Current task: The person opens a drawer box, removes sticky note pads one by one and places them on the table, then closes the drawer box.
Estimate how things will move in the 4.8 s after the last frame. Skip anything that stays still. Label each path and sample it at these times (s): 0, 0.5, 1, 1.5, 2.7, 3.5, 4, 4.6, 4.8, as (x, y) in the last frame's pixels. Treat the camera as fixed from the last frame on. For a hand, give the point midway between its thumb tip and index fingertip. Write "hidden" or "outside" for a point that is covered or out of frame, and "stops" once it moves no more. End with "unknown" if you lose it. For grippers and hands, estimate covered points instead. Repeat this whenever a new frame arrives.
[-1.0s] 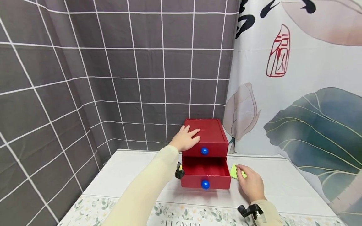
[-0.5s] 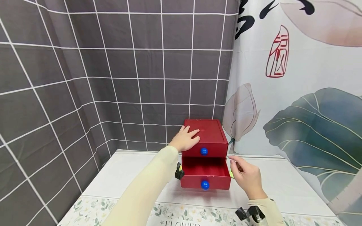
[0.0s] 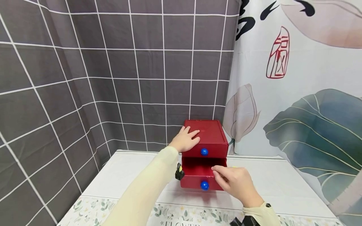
red drawer with blue knob: (204, 178) (202, 178) (202, 176) (203, 171) (203, 165) stops
right hand: (215, 173) (206, 186) (204, 187) (206, 178) (204, 168) (205, 166) (210, 173) (202, 180) (203, 180)

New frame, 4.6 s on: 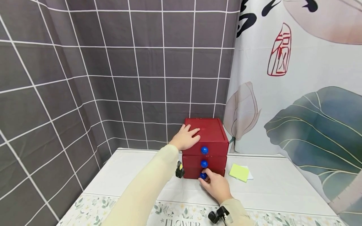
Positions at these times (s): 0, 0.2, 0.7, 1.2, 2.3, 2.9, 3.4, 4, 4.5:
red drawer with blue knob: (203, 173) (203, 173) (203, 175) (203, 177) (204, 182) (204, 186) (204, 189) (205, 191) (204, 192)
right hand: (203, 178) (203, 178) (204, 179) (205, 183) (206, 190) (206, 195) (205, 201) (205, 201) (206, 183)

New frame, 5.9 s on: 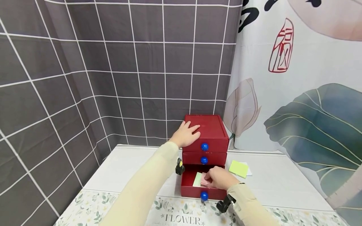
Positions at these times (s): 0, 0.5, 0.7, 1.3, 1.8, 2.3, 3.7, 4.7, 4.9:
pink sticky note pad: (206, 181) (209, 173) (209, 173) (223, 167) (240, 165) (240, 163) (238, 169) (241, 171) (241, 171)
right hand: (208, 185) (212, 174) (215, 173) (233, 163) (252, 163) (248, 165) (239, 171) (212, 181) (210, 184)

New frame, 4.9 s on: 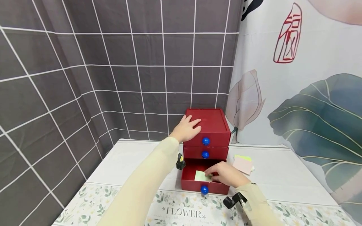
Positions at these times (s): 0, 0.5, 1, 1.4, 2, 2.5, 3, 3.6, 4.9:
pale green sticky note pad: (203, 176) (203, 177) (201, 176) (199, 175) (200, 171) (204, 170) (212, 163) (229, 154) (243, 156)
right hand: (211, 178) (209, 182) (210, 182) (211, 178) (211, 174) (215, 172) (222, 165) (241, 156) (254, 159)

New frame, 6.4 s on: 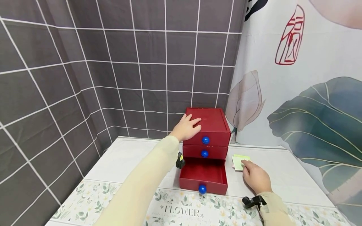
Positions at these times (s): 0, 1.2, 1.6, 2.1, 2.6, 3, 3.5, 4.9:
red drawer with blue knob: (203, 181) (201, 180) (202, 179) (202, 179) (203, 177) (203, 175) (203, 173) (204, 165)
right hand: (247, 165) (203, 187) (202, 194) (202, 195) (202, 190) (203, 187) (203, 184) (202, 171)

